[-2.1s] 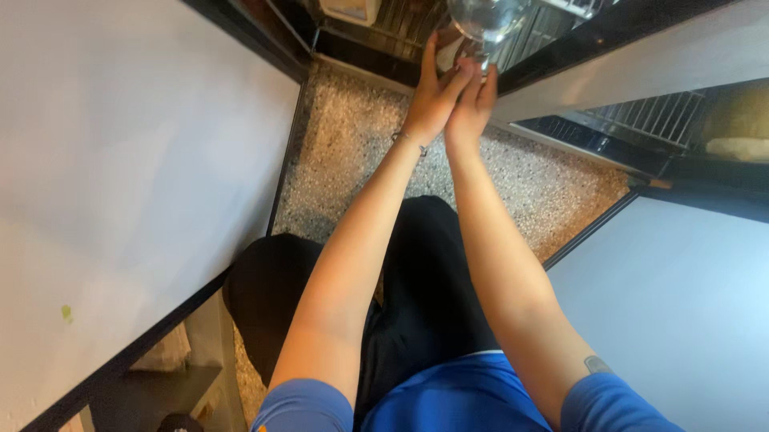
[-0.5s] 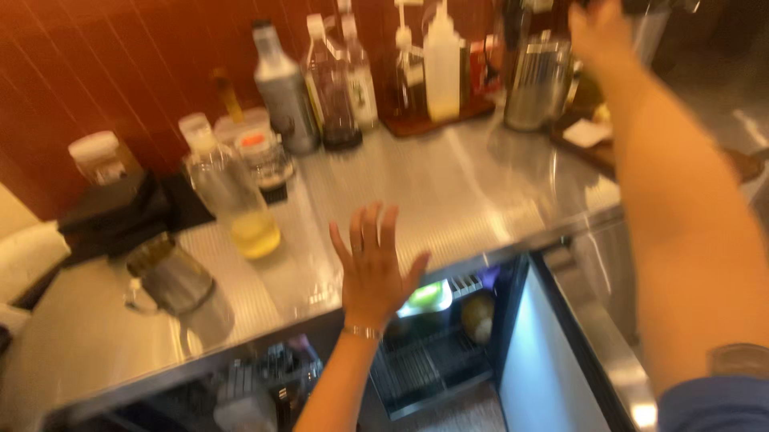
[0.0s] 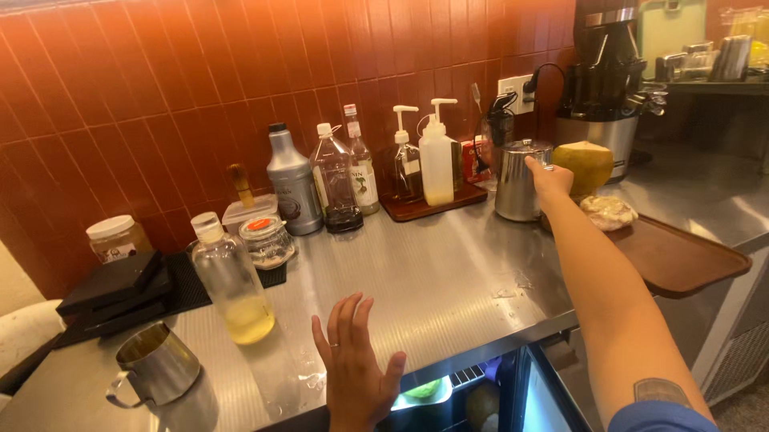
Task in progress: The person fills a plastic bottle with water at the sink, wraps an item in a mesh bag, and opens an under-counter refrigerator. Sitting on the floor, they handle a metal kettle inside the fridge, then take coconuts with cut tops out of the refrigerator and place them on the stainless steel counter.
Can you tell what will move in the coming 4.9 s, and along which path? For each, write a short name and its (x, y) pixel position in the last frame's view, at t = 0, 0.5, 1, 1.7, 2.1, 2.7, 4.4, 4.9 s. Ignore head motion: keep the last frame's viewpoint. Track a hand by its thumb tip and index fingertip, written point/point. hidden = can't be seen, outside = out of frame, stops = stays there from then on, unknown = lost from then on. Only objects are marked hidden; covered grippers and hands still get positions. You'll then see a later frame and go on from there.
steel kettle with hinged lid: (521, 181) (481, 178) (243, 378) outside outside outside outside hidden
left hand: (404, 346)/(368, 299) (392, 330)/(365, 296) (253, 431)/(112, 379) outside outside outside outside unknown
right hand: (523, 152)/(531, 167) (525, 130)/(530, 145) (369, 265)/(381, 282) outside outside outside outside outside

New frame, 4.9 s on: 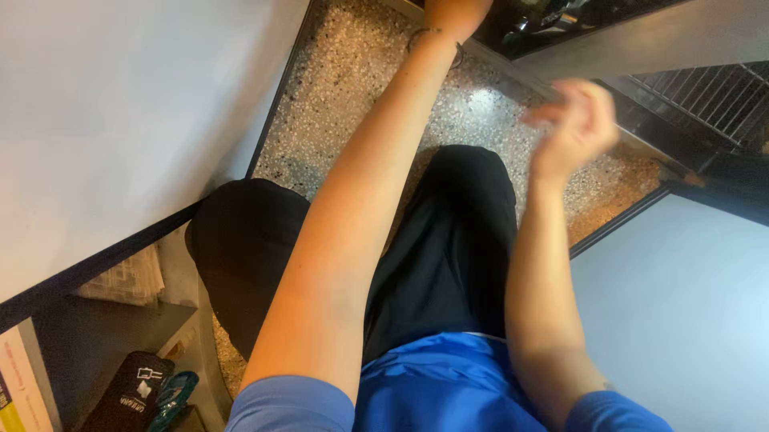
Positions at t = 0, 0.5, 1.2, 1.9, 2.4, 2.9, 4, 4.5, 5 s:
right hand: (574, 86)/(561, 77) outside outside (603, 98)/(579, 75) (579, 98)/(558, 86) (511, 42)/(534, 20) (507, 17)/outside (515, 37)/(558, 8) (493, 41)/outside

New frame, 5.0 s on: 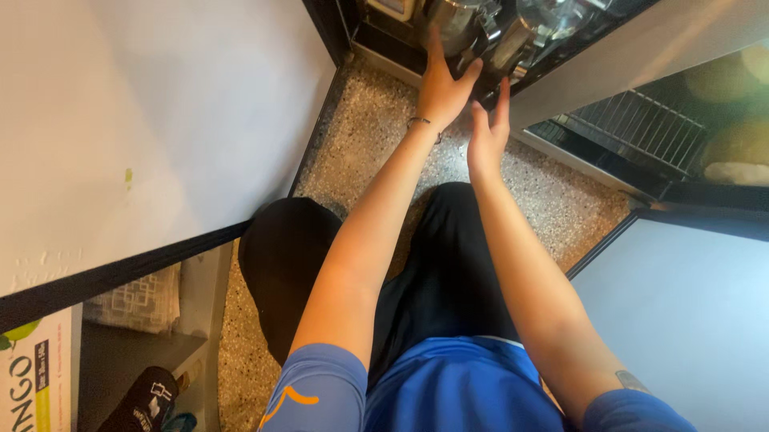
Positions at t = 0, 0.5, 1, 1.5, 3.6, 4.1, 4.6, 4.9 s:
steel kettle with hinged lid: (451, 20) (454, 14) (457, 10) outside outside stops
small steel pitcher: hidden hidden hidden hidden hidden (323, 185) (352, 209) (365, 183)
clear plastic bottle of yellow liquid: hidden hidden hidden hidden hidden (562, 68) outside outside
left hand: (482, 59)/(432, 15) (470, 7)/(429, 4) (490, 37)/outside (492, 65)/(424, 7) unknown
right hand: (473, 99)/(514, 66) (462, 90)/(511, 60) (478, 73)/(519, 50) (500, 57)/(536, 43) unknown

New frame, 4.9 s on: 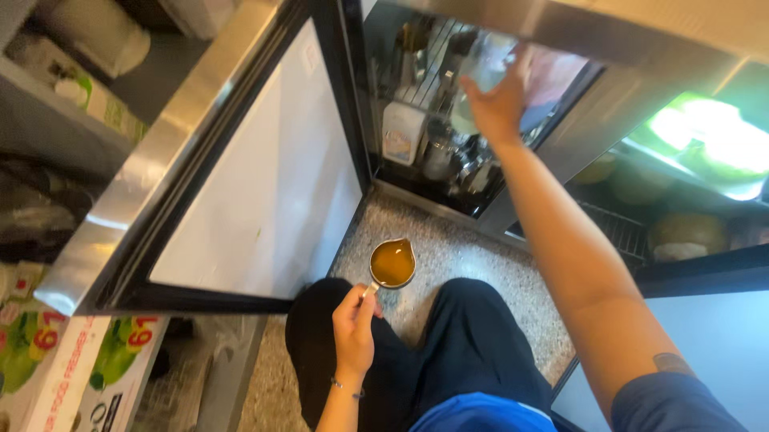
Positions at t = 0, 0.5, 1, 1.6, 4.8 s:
small steel pitcher: (392, 263) (417, 272) (439, 279) (416, 274) hidden
clear plastic bottle of yellow liquid: (483, 78) (481, 83) (477, 97) (489, 111) (489, 111)
coconut with cut top: (687, 238) (687, 238) (687, 238) (687, 238) (693, 254)
left hand: (371, 296)/(376, 309) (393, 301)/(402, 310) (414, 304)/(421, 320) (389, 296)/(398, 303) (553, 246)/(525, 179)
right hand: (463, 78)/(527, 38) (460, 77)/(524, 39) (464, 86)/(502, 70) (443, 139)/(461, 120) (688, 222)/(714, 229)

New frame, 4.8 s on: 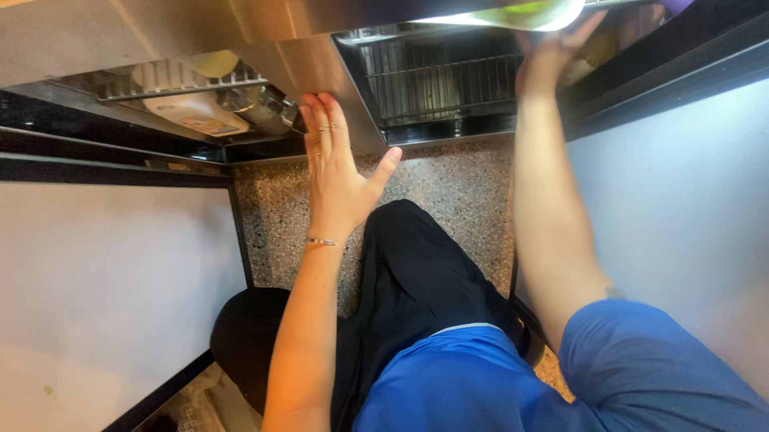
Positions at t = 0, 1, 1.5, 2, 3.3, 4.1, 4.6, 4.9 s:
coconut with cut top: hidden hidden (592, 96) (561, 40) (444, 156) hidden hidden hidden

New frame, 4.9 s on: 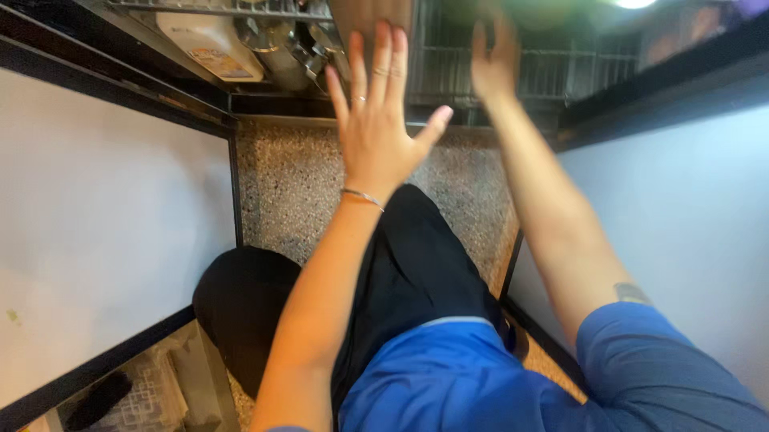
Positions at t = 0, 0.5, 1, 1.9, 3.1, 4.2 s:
coconut with cut top: (507, 34) (485, 34) (472, 172) (182, 237) hidden hidden
coconut with cut top: (575, 15) (575, 15) (575, 15) (575, 15) (575, 15) (447, 170)
left hand: (445, 112)/(397, 36) (453, 110)/(402, 31) (445, 125)/(398, 51) (259, 340)/(108, 204) unknown
right hand: (477, 30)/(483, 20) (475, 69)/(502, 39) (516, 164)/(479, 150) (293, 304)/(272, 144) (465, 113)/(469, 127) (502, 155)/(465, 145)

